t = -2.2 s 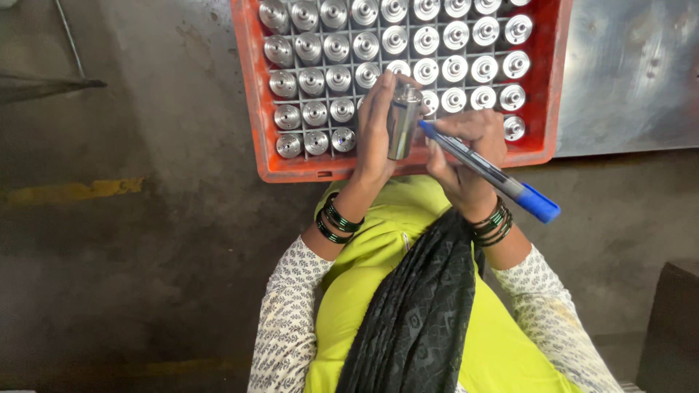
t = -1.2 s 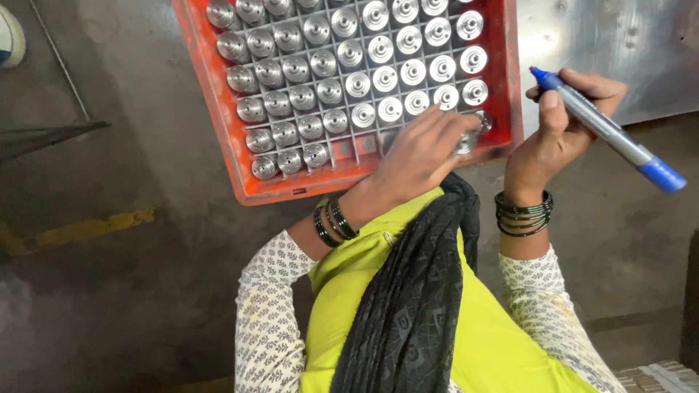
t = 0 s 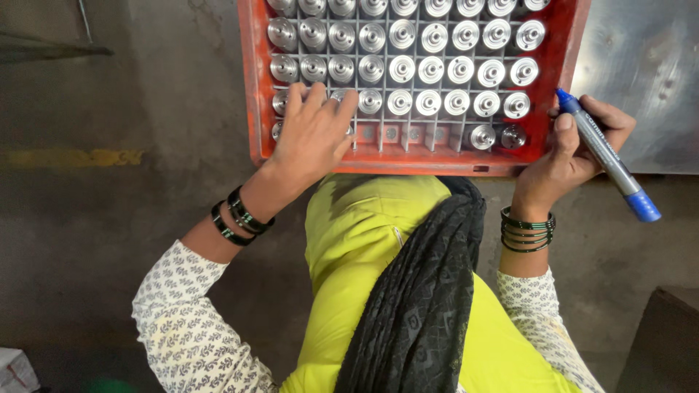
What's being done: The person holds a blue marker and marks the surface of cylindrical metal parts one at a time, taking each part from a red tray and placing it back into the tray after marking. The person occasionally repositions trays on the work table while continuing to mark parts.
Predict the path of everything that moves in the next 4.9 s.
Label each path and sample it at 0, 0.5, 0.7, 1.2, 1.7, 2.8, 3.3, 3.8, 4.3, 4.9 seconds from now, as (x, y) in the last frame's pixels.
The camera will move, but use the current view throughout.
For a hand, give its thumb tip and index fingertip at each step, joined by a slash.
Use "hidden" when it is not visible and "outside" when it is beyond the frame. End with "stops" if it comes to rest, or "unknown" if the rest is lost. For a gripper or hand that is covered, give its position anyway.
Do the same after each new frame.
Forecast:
blue marker: (607, 155) (607, 150) (553, 174) (463, 193) (476, 181) (612, 156) (617, 150) (619, 149) (597, 163) (473, 197)
metal cylinder: (342, 133) (385, 106) (397, 114) (398, 119) (400, 122) (457, 140) stops
metal cylinder: (312, 133) (312, 133) (312, 133) (312, 133) (312, 133) (312, 133) (320, 132) (316, 108) (393, 117) (397, 125)
left hand: (353, 137)/(349, 92) (370, 80)/(400, 69) (388, 75)/(409, 80) (400, 79)/(416, 85) (390, 78)/(409, 86) (460, 157)/(469, 120) (335, 146)/(321, 100) (294, 112)/(297, 71) (385, 75)/(412, 84) (387, 78)/(414, 87)
right hand: (570, 115)/(589, 110) (561, 109)/(575, 107) (496, 138)/(516, 125) (420, 152)/(432, 140) (422, 146)/(436, 133) (563, 117)/(573, 117) (560, 114)/(574, 114) (564, 110)/(577, 113) (530, 131)/(551, 130) (423, 155)/(438, 144)

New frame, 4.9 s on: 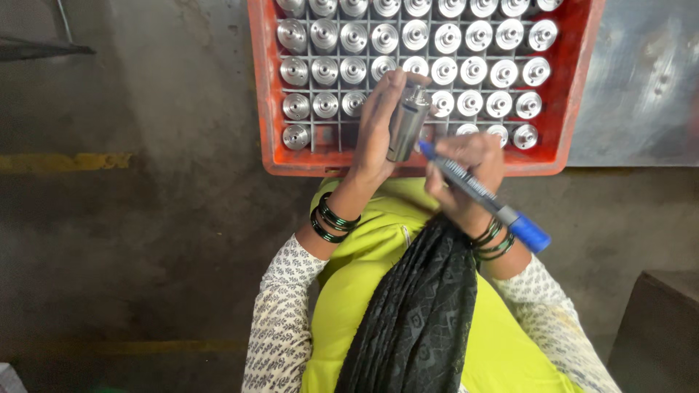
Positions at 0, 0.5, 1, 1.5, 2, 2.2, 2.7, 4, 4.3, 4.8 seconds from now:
blue marker: (483, 195) (485, 177) (597, 158) (605, 141) (608, 134) (608, 139) (596, 145) (475, 174) (525, 189) (626, 151)
metal cylinder: (407, 126) (404, 124) (433, 128) (439, 136) stops
metal cylinder: (296, 136) (296, 136) (296, 136) (301, 136) (305, 135) (299, 133) (395, 104) (403, 120) (405, 124) (409, 139)
left hand: (394, 78)/(420, 86) (391, 81)/(406, 86) (444, 144)/(428, 114) (354, 135)/(335, 105) (300, 134)/(301, 115) (295, 141)/(298, 113) (380, 74)/(398, 73) (387, 73)/(407, 80) (404, 89)/(407, 83) (417, 149)/(413, 124)
right hand: (431, 155)/(448, 144) (432, 146)/(448, 137) (533, 118)/(553, 115) (556, 110)/(568, 110) (555, 107)/(569, 105) (552, 110)/(568, 107) (536, 113)/(555, 111) (423, 145)/(439, 133) (468, 150)/(492, 140) (614, 115)/(624, 108)

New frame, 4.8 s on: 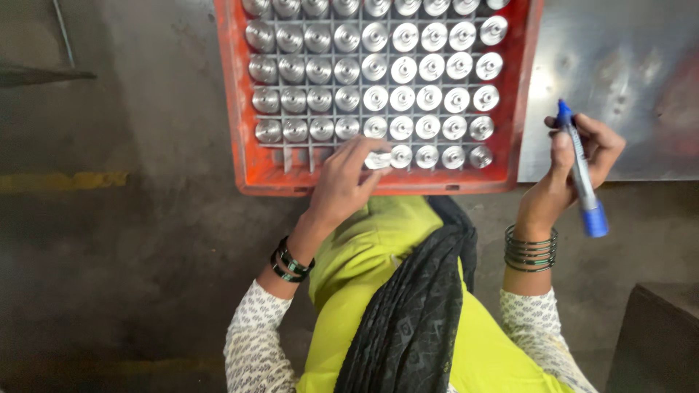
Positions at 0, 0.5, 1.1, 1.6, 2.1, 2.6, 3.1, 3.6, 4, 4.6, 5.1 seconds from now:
blue marker: (581, 168) (425, 192) (336, 161) (338, 192) (339, 195) (436, 175) (474, 166) (377, 85) (303, 23) outside outside
red tray of metal parts: (377, 81) (377, 81) (388, 77) (407, 96) (395, 101) (294, 77) (313, 82) (276, 63) (124, 56) outside outside
left hand: (390, 168)/(385, 144) (239, 171)/(224, 159) (208, 160)/(209, 152) (338, 125)/(346, 101) (341, 136)/(356, 113) (250, 44)/(260, 35) (254, 29)/(255, 22) (209, 27)/(212, 25) (70, 71)/(82, 72) outside/(2, 169) outside
right hand: (567, 135)/(578, 128) (392, 179)/(405, 161) (316, 155)/(336, 141) (322, 184)/(339, 176) (320, 188)/(342, 172) (410, 149)/(444, 153) (443, 128)/(446, 129) (400, 84)/(402, 85) (265, 11)/(272, 13) outside outside

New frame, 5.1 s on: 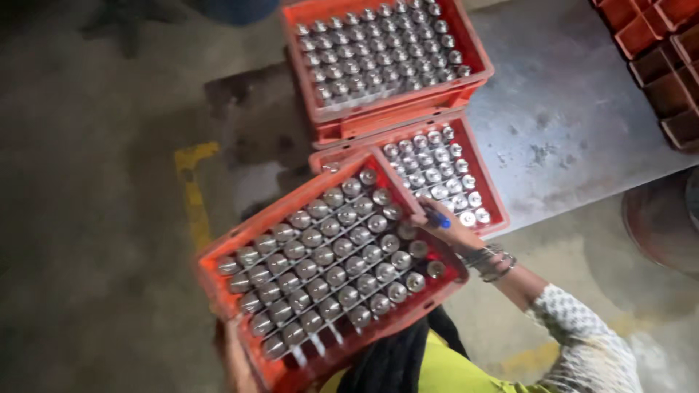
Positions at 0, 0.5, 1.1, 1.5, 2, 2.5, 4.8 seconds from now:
blue marker: (434, 216) (467, 196) (542, 222) (393, 291) (379, 273) (372, 286) (505, 271)
red tray of metal parts: (331, 267) (350, 237) (406, 194) (427, 181) (438, 183) (429, 189) (609, 153)
red tray of metal parts: (421, 178) (421, 178) (421, 178) (421, 178) (421, 178) (348, 254) (569, 163)
left hand: (238, 315)/(239, 304) (253, 280)/(251, 277) (316, 222)/(295, 214) (325, 194)/(311, 176) (373, 197)/(369, 187) (362, 186)/(360, 179) (554, 146)/(572, 113)
right hand: (410, 220)/(411, 196) (434, 200)/(436, 194) (505, 207)/(529, 195) (369, 271)/(388, 261) (377, 249)/(388, 252) (378, 258)/(386, 264) (511, 240)/(542, 256)

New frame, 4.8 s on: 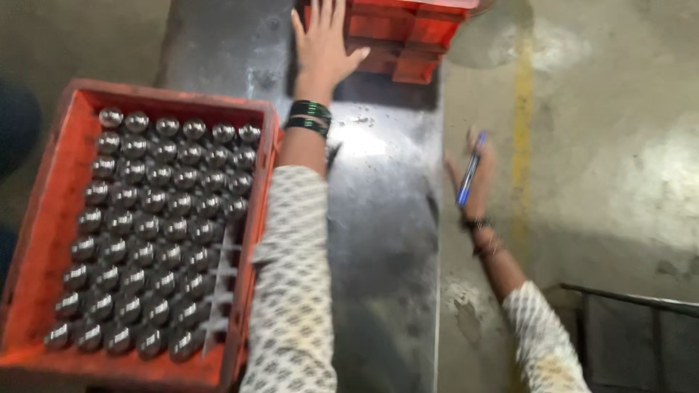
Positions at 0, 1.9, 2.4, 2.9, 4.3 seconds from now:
blue marker: (472, 170) (288, 151) (335, 162) (371, 171) outside
red tray of metal parts: (399, 49) (340, 55) (340, 55) (340, 55) hidden
stack of red trays of metal parts: (147, 229) (187, 77) (221, 42) (246, 16) hidden
left hand: (372, 52)/(344, 11) (140, 100)/(140, 92) unknown
right hand: (444, 146)/(475, 128) (269, 119)/(283, 125) unknown

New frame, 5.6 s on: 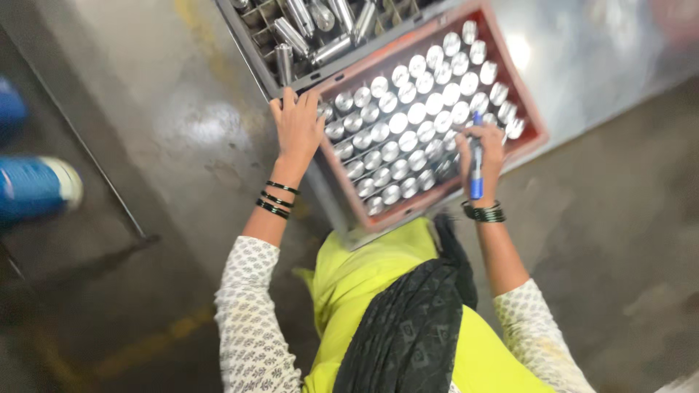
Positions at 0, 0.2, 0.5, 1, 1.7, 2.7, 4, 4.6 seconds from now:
blue marker: (477, 156) (482, 130) (468, 115) (488, 108) (527, 184) (467, 108) (507, 128) (524, 143)
metal cylinder: hidden hidden (315, 115) (378, 116) (424, 158) (334, 115) (323, 111) (323, 111)
metal cylinder: hidden (341, 102) (341, 102) (341, 102) (341, 102) (341, 102) (397, 134) (399, 156)
left hand: (327, 115)/(319, 95) (325, 113)/(312, 91) (308, 102)/(299, 85) (355, 93)/(369, 87) (397, 136)/(420, 130) (348, 118)/(328, 107) (371, 125)/(379, 112) (369, 133)/(392, 126)
right hand: (458, 139)/(466, 136) (457, 118)/(464, 112) (444, 106)/(448, 98) (459, 100)/(467, 78) (451, 172)/(459, 162) (427, 106)/(431, 95) (464, 121)/(479, 94) (456, 153)/(470, 135)

